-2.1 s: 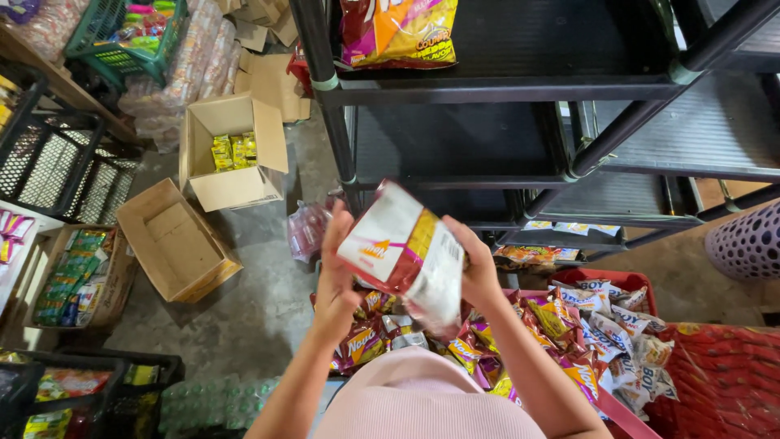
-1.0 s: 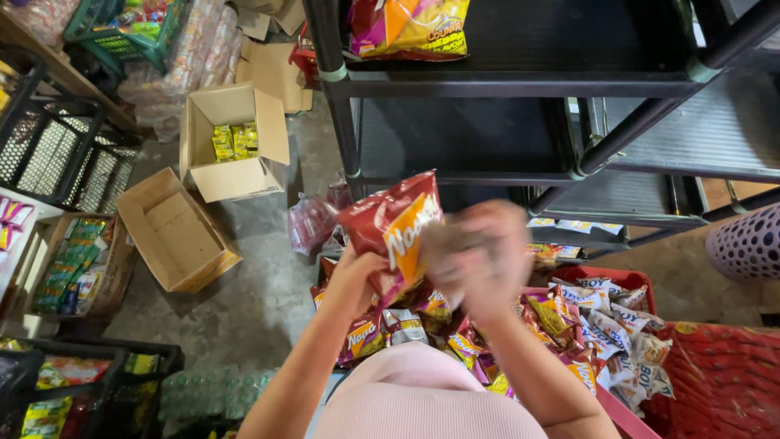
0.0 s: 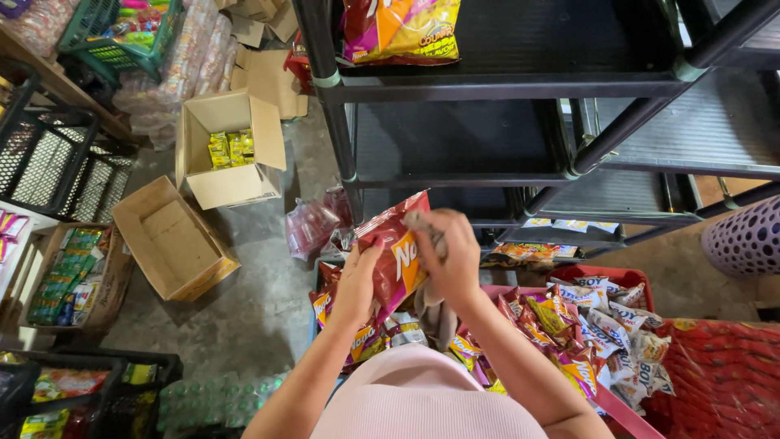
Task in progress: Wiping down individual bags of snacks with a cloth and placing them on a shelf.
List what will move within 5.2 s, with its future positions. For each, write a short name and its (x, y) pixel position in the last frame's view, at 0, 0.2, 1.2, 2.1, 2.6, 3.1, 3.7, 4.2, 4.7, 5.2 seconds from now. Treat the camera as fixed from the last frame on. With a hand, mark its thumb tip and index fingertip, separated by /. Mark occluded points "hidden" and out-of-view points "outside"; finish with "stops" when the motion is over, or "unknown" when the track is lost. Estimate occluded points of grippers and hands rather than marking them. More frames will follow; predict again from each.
red and yellow Nova snack bag: (395, 254) (396, 257) (395, 279) (403, 271) (397, 263) (392, 261) (383, 287) (378, 287) (381, 244) (379, 238)
grey-brown wiping cloth: (431, 268) (435, 238) (415, 248) (445, 265) (424, 264) (413, 266) (392, 259) (374, 253) hidden hidden
left hand: (381, 240)/(387, 236) (386, 256)/(392, 243) (392, 255)/(401, 225) (378, 265)/(395, 239) (374, 233)/(397, 240) (371, 253)/(391, 253) (381, 269)/(393, 233) (378, 269)/(394, 252) (360, 225)/(383, 221) (336, 214)/(356, 196)
right hand: (416, 230)/(423, 217) (423, 223)/(429, 213) (404, 242)/(402, 230) (440, 217)/(442, 206) (411, 248)/(409, 236) (394, 253)/(391, 242) (378, 252)/(371, 240) (375, 257)/(369, 244) (376, 272)/(369, 263) (385, 272)/(371, 263)

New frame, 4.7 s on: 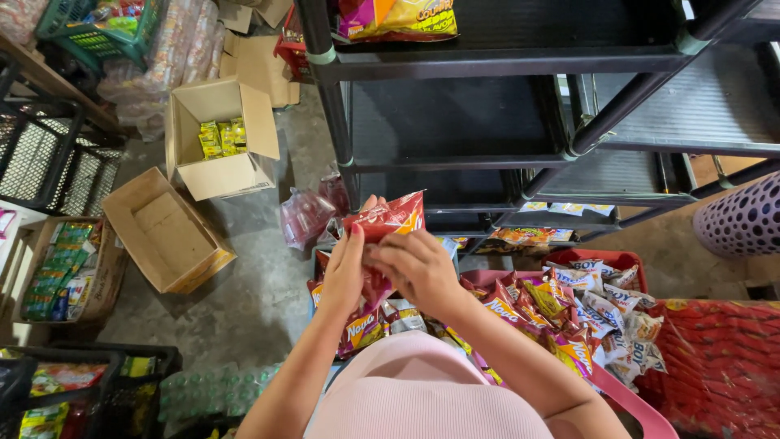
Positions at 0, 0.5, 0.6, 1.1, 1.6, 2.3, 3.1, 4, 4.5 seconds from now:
red and yellow Nova snack bag: (383, 232) (381, 225) (375, 226) (371, 221) (373, 225) (376, 233) (389, 242) (383, 232) (393, 207)
grey-brown wiping cloth: hidden hidden hidden (421, 261) (421, 249) (421, 261) (439, 236) (449, 296) (452, 276)
left hand: (361, 212)/(384, 208) (336, 201)/(355, 183) (325, 207)/(346, 186) (315, 216)/(332, 188) (308, 225)/(335, 196) (318, 237)/(334, 195) (325, 239)/(347, 201) (316, 221)/(344, 180) (394, 259)/(396, 229)
right hand: (378, 259)/(371, 251) (387, 260)/(373, 251) (396, 241)/(393, 224) (419, 213)/(422, 200) (409, 211)/(411, 204) (410, 202)/(406, 191) (422, 180)/(418, 169) (436, 269)/(424, 262) (443, 243)/(438, 237)

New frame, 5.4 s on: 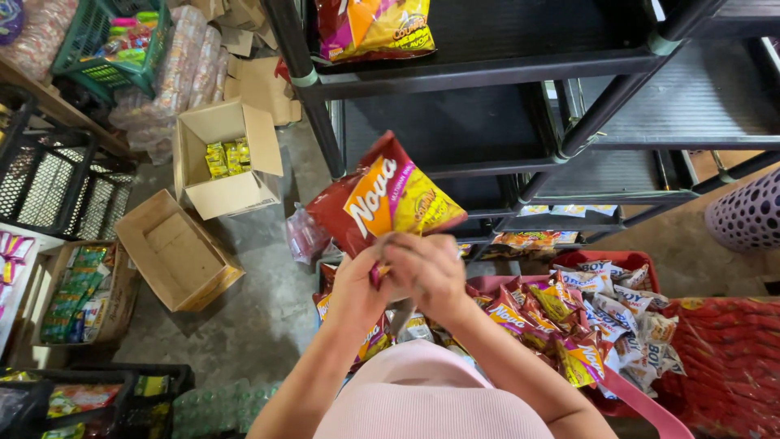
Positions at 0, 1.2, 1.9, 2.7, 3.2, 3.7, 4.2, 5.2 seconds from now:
red and yellow Nova snack bag: (383, 204) (428, 190) (386, 199) (382, 206) (398, 205) (381, 216) (372, 218) (377, 221)
grey-brown wiping cloth: (388, 263) (463, 229) (431, 233) (418, 265) (442, 258) (422, 289) (416, 278) (416, 271)
left hand: (386, 245)/(379, 234) (437, 229)/(430, 226) (391, 228)/(388, 225) (381, 238)/(381, 232) (400, 236)/(394, 226) (387, 245)/(378, 231) (371, 251)/(365, 236) (372, 254)/(367, 238)
right hand: (394, 270)/(384, 248) (462, 232)/(461, 227) (429, 229)/(426, 222) (415, 247)/(411, 240) (429, 251)/(427, 246) (425, 260)/(420, 256) (413, 254)/(416, 251) (422, 249)/(419, 246)

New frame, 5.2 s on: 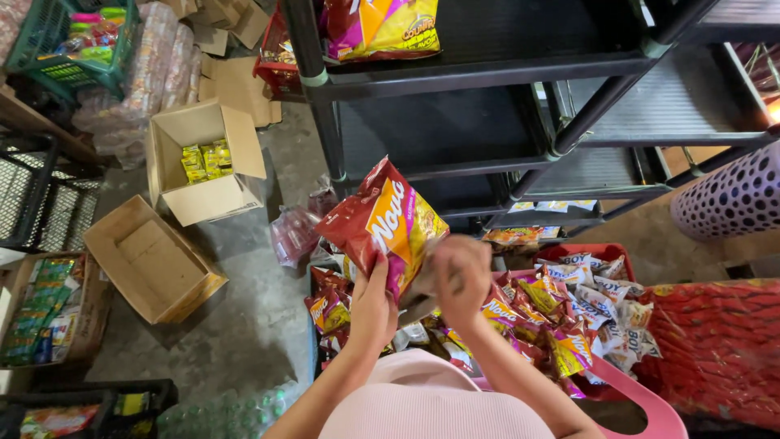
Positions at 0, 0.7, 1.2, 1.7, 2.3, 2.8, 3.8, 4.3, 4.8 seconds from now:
red and yellow Nova snack bag: (385, 224) (392, 212) (428, 222) (413, 258) (402, 235) (421, 234) (427, 222) (425, 218) (403, 245)
grey-brown wiping cloth: (433, 273) (445, 283) (455, 285) (467, 281) (491, 252) (450, 232) (424, 265) (417, 258) (433, 232)
left hand: (383, 257)/(375, 241) (400, 273)/(393, 249) (359, 228)/(389, 184) (420, 271)/(414, 248) (398, 244)/(392, 202) (410, 253)/(411, 221) (401, 262)/(406, 236) (396, 262)/(403, 240) (382, 259)/(385, 228)
right hand: (438, 251)/(434, 248) (457, 237)/(432, 231) (465, 236)/(456, 226) (455, 267)/(458, 256) (509, 205)/(509, 195) (455, 200)/(456, 192) (412, 256)/(409, 240) (403, 248)/(405, 258) (430, 226)/(429, 216)

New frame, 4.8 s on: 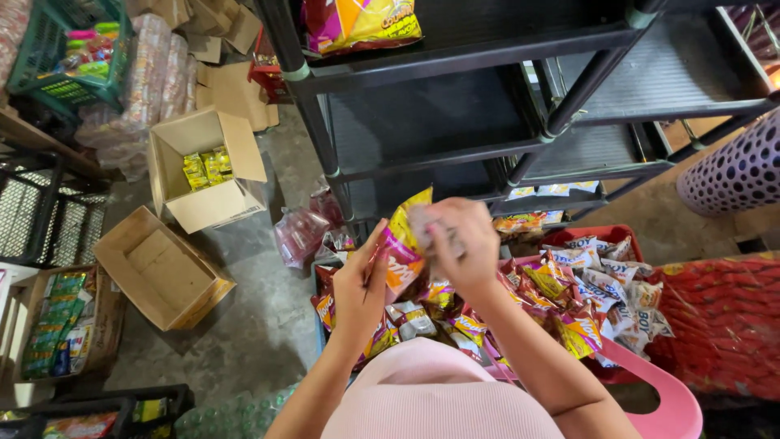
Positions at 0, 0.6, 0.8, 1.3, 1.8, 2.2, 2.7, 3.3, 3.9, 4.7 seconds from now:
red and yellow Nova snack bag: (402, 244) (384, 240) (405, 255) (412, 281) (411, 256) (478, 217) (448, 224) (461, 202) (495, 177) (477, 190)
grey-brown wiping cloth: (431, 229) (449, 292) (443, 319) (437, 330) (489, 292) (446, 258) (479, 236) (485, 247) (489, 228) (513, 218)
left hand: (383, 259)/(384, 228) (336, 265)/(323, 233) (355, 274)/(348, 251) (392, 287)/(397, 250) (366, 234)/(392, 217) (424, 233)/(450, 212) (420, 228)/(438, 201) (438, 215)/(449, 186) (461, 197)/(470, 169) (442, 196)/(447, 169)
right hand: (428, 223)/(426, 214) (438, 289)/(432, 257) (439, 281)/(429, 258) (440, 300)/(441, 289) (492, 249)/(485, 242) (424, 264)/(444, 228) (478, 216)/(485, 206) (476, 214)/(478, 195) (470, 218)/(472, 203) (520, 168)/(523, 156)

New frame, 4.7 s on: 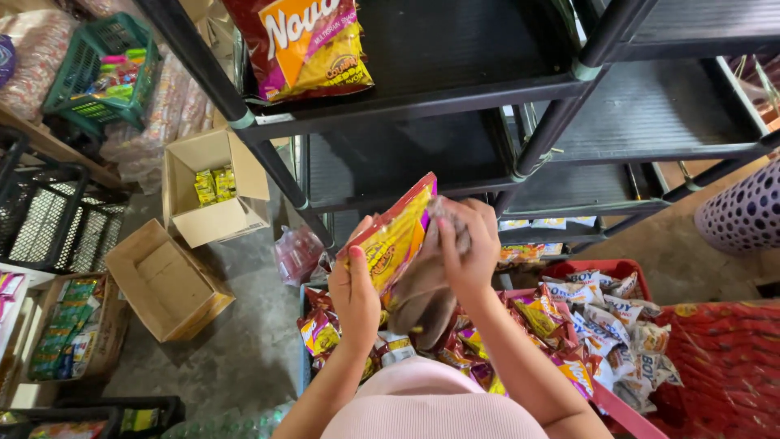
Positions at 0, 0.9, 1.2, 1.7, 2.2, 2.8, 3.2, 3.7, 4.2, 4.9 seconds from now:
red and yellow Nova snack bag: (392, 241) (343, 247) (362, 258) (363, 293) (355, 303) (329, 288) (339, 286) (343, 285) (343, 279) (325, 274)
grey-brown wiping cloth: (431, 271) (415, 306) (410, 327) (413, 324) (414, 327) (351, 292) (378, 271) (383, 286) (389, 261) (354, 303)
left hand: (354, 248)/(365, 219) (275, 250)/(293, 220) (284, 275)/(310, 246) (319, 330)/(326, 260) (347, 321)/(347, 291) (340, 298)/(338, 270) (327, 291)/(330, 265) (324, 291)/(327, 264) (327, 279)/(333, 254) (307, 253)/(321, 241)
right hand: (440, 221)/(444, 208) (410, 296)/(402, 278) (419, 265)/(412, 250) (415, 286)/(418, 280) (402, 301)/(406, 294) (336, 288)/(343, 264) (385, 250)/(383, 245) (399, 250)/(397, 244) (401, 234)/(398, 228) (354, 280)/(356, 281)

